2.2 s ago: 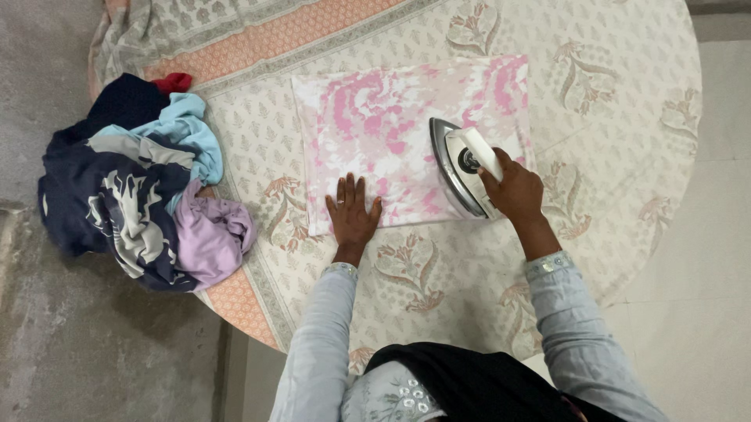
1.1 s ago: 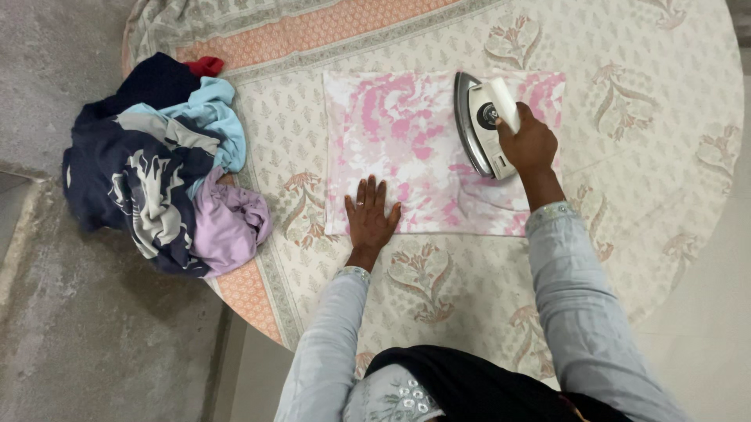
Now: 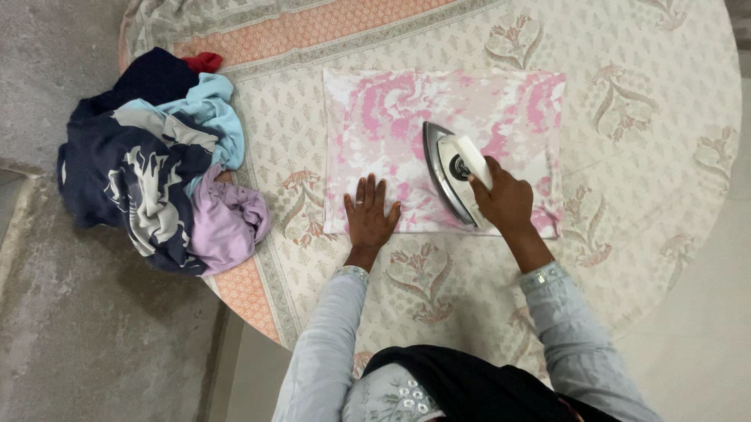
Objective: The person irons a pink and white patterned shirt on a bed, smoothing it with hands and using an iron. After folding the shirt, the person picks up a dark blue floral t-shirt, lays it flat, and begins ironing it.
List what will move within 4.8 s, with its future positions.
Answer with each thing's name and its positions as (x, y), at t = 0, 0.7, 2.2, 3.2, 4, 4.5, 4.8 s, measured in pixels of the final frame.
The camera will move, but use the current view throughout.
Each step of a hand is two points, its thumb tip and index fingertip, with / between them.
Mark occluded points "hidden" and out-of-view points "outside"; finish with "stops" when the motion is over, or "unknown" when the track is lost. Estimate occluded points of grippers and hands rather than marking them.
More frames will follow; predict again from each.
white and steel clothes iron: (459, 173) (491, 209) (520, 229) (392, 168) (407, 127) (371, 131) (374, 181)
left hand: (398, 204)/(382, 181) (398, 205)/(383, 181) (373, 225)/(349, 196) (346, 227)/(331, 206) stops
right hand: (472, 177)/(486, 157) (505, 219)/(527, 203) (533, 246)/(560, 232) (405, 172)/(415, 151) (412, 126)/(424, 102) (376, 127)/(384, 104) (383, 184)/(390, 158)

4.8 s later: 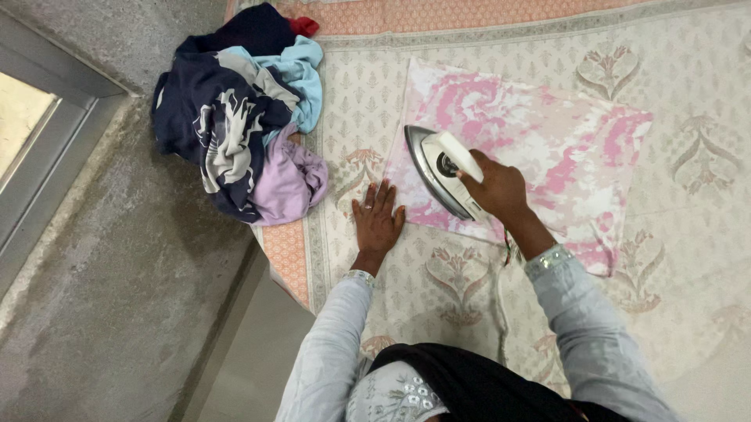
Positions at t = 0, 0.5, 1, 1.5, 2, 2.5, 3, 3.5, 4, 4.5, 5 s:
white and steel clothes iron: (445, 171) (444, 182) (465, 272) (528, 321) (536, 323) (528, 340) stops
pink and white patterned shirt: (515, 162) (515, 162) (515, 162) (515, 162) (515, 162) (515, 162) (519, 170) (549, 169) (664, 140) outside (708, 107)
left hand: (402, 208)/(392, 187) (399, 203)/(386, 181) (398, 199)/(379, 180) (404, 204)/(386, 184) (405, 200)/(389, 181) (408, 192)/(379, 179) (413, 193)/(401, 193) (415, 187)/(407, 183) (491, 119)/(480, 111) (618, 41)/(589, 33) (572, 186)/(555, 183)
right hand: (459, 174)/(470, 152) (456, 185)/(468, 163) (485, 285)/(498, 266) (557, 346)/(542, 333) (552, 349)/(545, 359) (610, 265)/(631, 268) (619, 243)/(611, 242) (680, 237)/(671, 228) outside outside outside

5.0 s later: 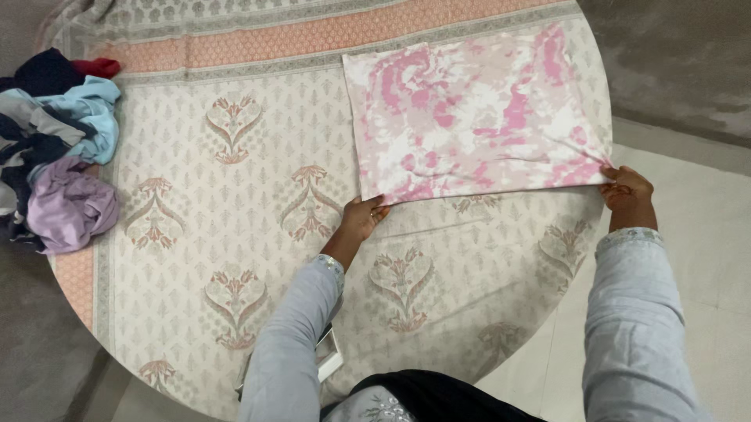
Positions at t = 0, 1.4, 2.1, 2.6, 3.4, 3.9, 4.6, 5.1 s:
white and steel clothes iron: (326, 354) (326, 354) (326, 354) (289, 353) (388, 354) (335, 359) stops
pink and white patterned shirt: (472, 116) (403, 163) stops
dark blue floral t-shirt: (26, 158) (26, 158) (26, 158) (26, 158) (26, 158) (26, 158) (2, 154) outside
left hand: (381, 198)/(374, 195) (254, 248)/(263, 243) (171, 300)/(182, 292) (184, 299)/(192, 291) (185, 301)/(194, 292) (182, 293)/(188, 287) (22, 182)/outside (29, 234)/(38, 222)
right hand: (606, 164)/(613, 158) (395, 231)/(421, 208) (340, 348)/(353, 344) (300, 366)/(330, 360) (446, 345)/(470, 338) (453, 340)/(470, 341) (243, 312)/(249, 303) (168, 273)/(185, 253)

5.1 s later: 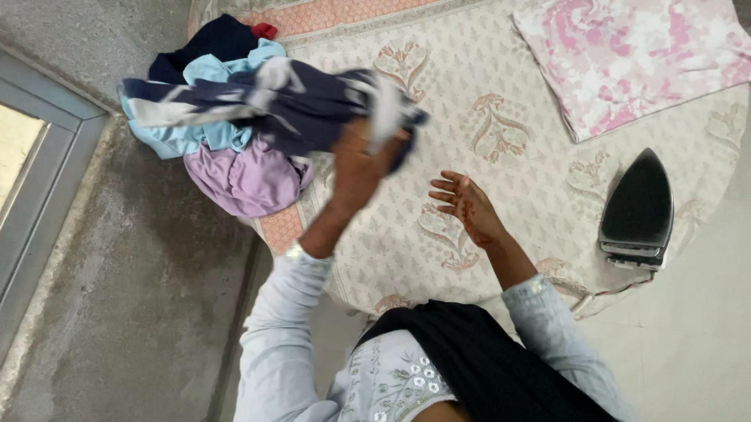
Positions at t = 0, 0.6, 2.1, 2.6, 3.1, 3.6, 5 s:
dark blue floral t-shirt: (299, 105) (477, 207) (505, 189) (512, 178) (473, 325) (491, 226) (449, 162)
left hand: (398, 135)/(389, 130) (423, 173)/(403, 158) (417, 73)/(409, 71) (388, 109)/(396, 93) outside (361, 101)/(361, 88) (377, 26)/(371, 22)
right hand: (458, 182)/(447, 172) (533, 240)/(524, 223) (646, 157)/(652, 139) (716, 88)/(700, 71) (658, 322)/(670, 326) (748, 114)/outside (530, 48)/(542, 47)

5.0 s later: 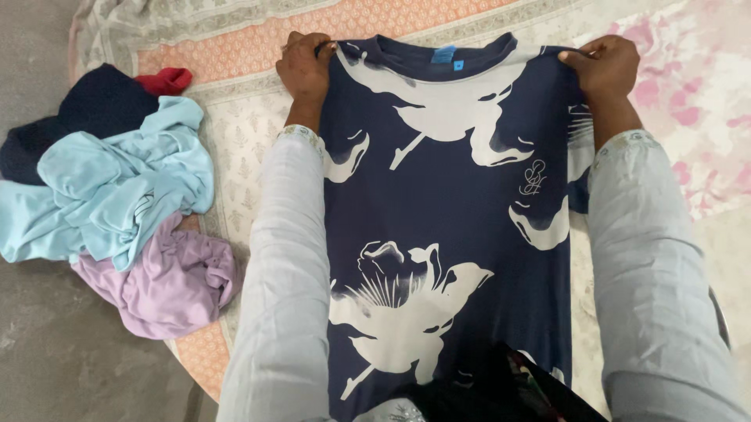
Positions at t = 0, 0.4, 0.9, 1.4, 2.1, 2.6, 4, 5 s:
dark blue floral t-shirt: (446, 217) (437, 224) (438, 227) (433, 225) (431, 227) (435, 231) (439, 225) (441, 217)
left hand: (334, 48)/(326, 42) (287, 70)/(285, 79) (277, 115)/(281, 111) (214, 76)/(210, 73) (212, 105)/(183, 107) (242, 141)/(234, 151) (235, 157)/(229, 174) (276, 119)/(241, 105)
right hand: (565, 59)/(584, 57) (626, 108)/(637, 103) (653, 134)/(659, 132) (622, 143)/(615, 150) (653, 171)/(664, 148) (706, 147)/(707, 141) (692, 167)/(694, 172) (605, 120)/(647, 94)

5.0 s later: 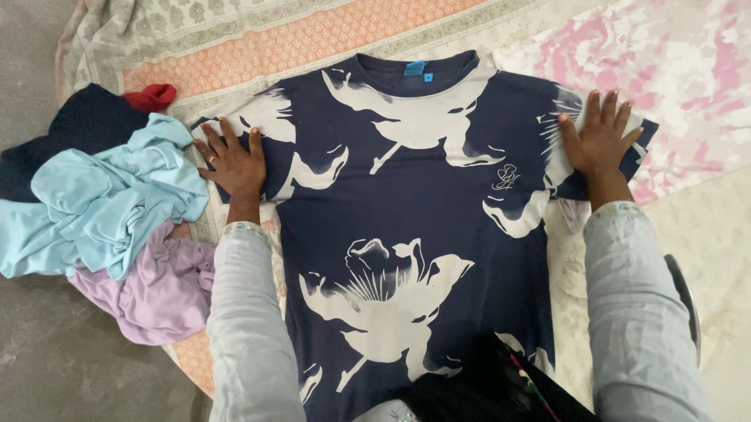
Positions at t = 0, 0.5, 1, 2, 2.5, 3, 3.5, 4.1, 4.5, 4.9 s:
dark blue floral t-shirt: (414, 218) (414, 218) (414, 218) (414, 218) (436, 219) (437, 223) (440, 219) (442, 221) (437, 220) (433, 222)
left hand: (255, 132)/(221, 121) (286, 90)/(254, 69) (344, 88)/(313, 60) (343, 323)/(322, 300) (341, 392)/(318, 378) (325, 415)/(328, 415) (330, 420)/(323, 405) (338, 420)/(333, 419) (342, 417)/(333, 406) outside/(324, 412)
right hand: (561, 118)/(597, 92) (557, 77)/(568, 60) (530, 73)/(558, 48) (530, 333)/(551, 312) (564, 401)/(575, 395) (625, 396)/(613, 389) (619, 389)/(622, 385) (600, 381)/(623, 388) (628, 387)/(633, 389) (583, 405)/(598, 386)

